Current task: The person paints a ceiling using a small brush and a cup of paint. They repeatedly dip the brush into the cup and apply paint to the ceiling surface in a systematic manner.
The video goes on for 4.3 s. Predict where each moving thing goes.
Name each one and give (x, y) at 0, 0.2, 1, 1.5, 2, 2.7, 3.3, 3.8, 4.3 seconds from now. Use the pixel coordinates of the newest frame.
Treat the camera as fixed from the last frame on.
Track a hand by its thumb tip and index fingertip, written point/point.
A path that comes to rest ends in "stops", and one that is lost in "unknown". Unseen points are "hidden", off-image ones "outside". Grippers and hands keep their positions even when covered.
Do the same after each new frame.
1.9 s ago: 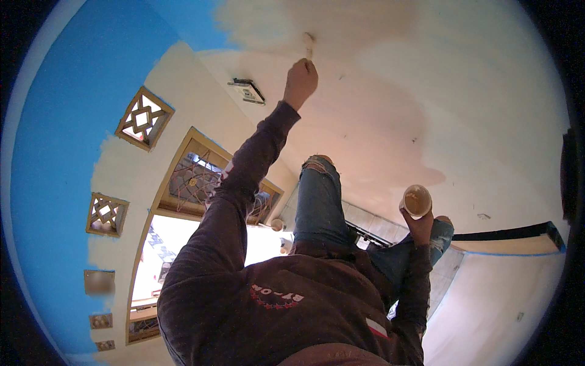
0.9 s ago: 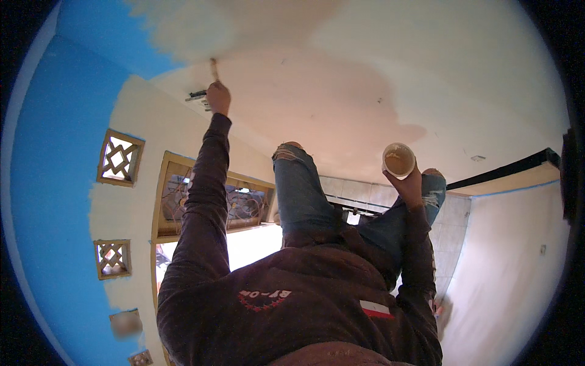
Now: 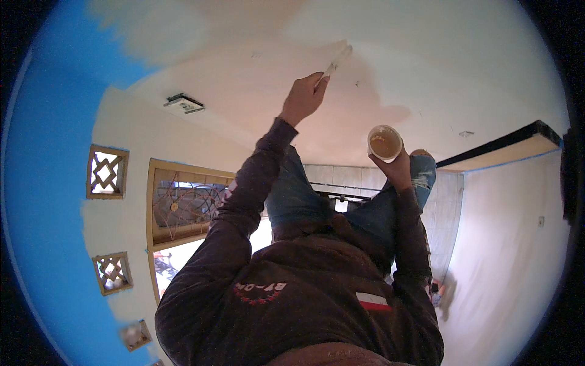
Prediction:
small paint brush: (335, 64) (319, 62) (291, 64) (380, 59) (323, 53) (347, 128) (358, 138) (357, 134) (369, 139)
plastic cup of paint: (385, 144) (382, 142) (381, 141) (391, 138) (384, 135) (353, 157) (339, 155) (340, 157) (341, 161)
left hand: (327, 80)/(323, 82) (310, 75)/(310, 76) (301, 77)/(298, 81) (384, 74)/(380, 79) (317, 68)/(320, 68) (333, 150)/(334, 143) (335, 167)/(340, 155) (334, 166)/(338, 152) (341, 187)/(345, 164)
right hand: (372, 155)/(388, 135) (371, 155)/(386, 134) (370, 153)/(386, 132) (378, 148)/(396, 132) (373, 150)/(394, 131) (346, 177)/(355, 143) (337, 179)/(342, 147) (337, 179)/(345, 143) (342, 181)/(349, 145)

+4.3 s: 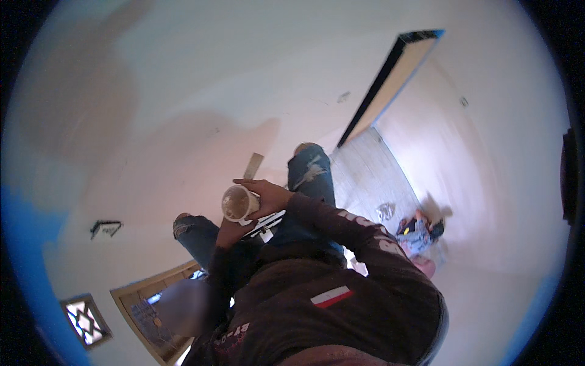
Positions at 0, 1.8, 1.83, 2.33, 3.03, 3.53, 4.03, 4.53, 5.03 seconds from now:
small paint brush: (251, 170) (199, 60) (199, 60) (249, 31) (183, 69) (207, 55) (320, 28) (220, 83) (303, 49)
plastic cup of paint: (239, 203) (232, 211) (231, 210) (232, 211) (231, 212) stops
left hand: (256, 222)/(247, 202) (244, 218)/(227, 200) (244, 217)/(227, 200) (244, 216)/(227, 201) (244, 217)/(228, 201) (244, 219)/(228, 202) stops
right hand: (249, 218)/(235, 187) (218, 63)/(216, 55) (217, 61)/(215, 54) (265, 34)/(270, 29) (191, 99)/(190, 78) (231, 59)/(220, 50) (323, 44)/(323, 33) (241, 94)/(234, 81) (319, 59)/(315, 49)

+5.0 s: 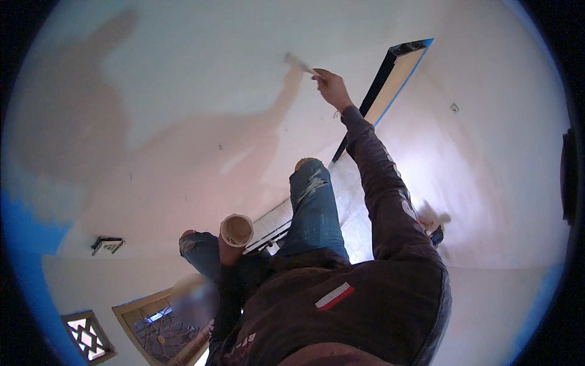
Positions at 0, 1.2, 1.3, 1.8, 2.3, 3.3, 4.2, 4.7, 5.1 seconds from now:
small paint brush: (303, 67) (266, 94) (288, 86) (248, 119) (214, 120) (187, 146) (247, 146) (233, 177) (233, 174)
plastic cup of paint: (237, 231) (236, 231) (237, 231) (239, 227) (242, 228) (244, 223) (229, 215) (229, 209) (229, 209)
left hand: (248, 234)/(236, 220) (251, 234)/(234, 218) (251, 234)/(235, 218) (252, 233)/(234, 217) (253, 234)/(233, 217) (252, 228)/(235, 214) (241, 221)/(219, 211) (238, 216)/(218, 205) (239, 217)/(219, 205)
right hand: (318, 76)/(314, 66) (285, 105)/(277, 98) (301, 102)/(297, 93) (262, 132)/(259, 123) (230, 125)/(225, 118) (201, 149)/(195, 143) (267, 152)/(262, 147) (251, 172)/(248, 167) (241, 160)/(240, 161)

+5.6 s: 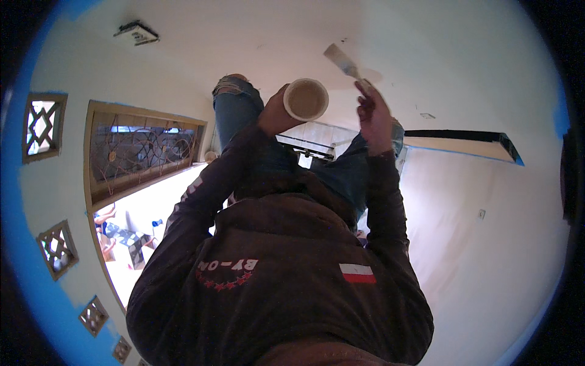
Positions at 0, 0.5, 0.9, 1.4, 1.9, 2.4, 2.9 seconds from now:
small paint brush: (349, 68) (324, 74) (328, 73) (321, 76) (311, 72) (317, 78) (242, 54)
plastic cup of paint: (305, 100) (324, 119) (331, 116) (336, 115) (331, 112) (336, 121) (360, 115)
left hand: (311, 117)/(305, 88) (327, 140)/(325, 94) (330, 139)/(333, 93) (334, 137)/(343, 97) (330, 132)/(336, 90) (328, 135)/(338, 89) (257, 76)/(257, 70)
right hand: (370, 90)/(363, 82) (342, 100)/(332, 93) (338, 103)/(333, 92) (336, 106)/(334, 96) (332, 123)/(345, 97) (315, 134)/(337, 95) (344, 128)/(359, 97)

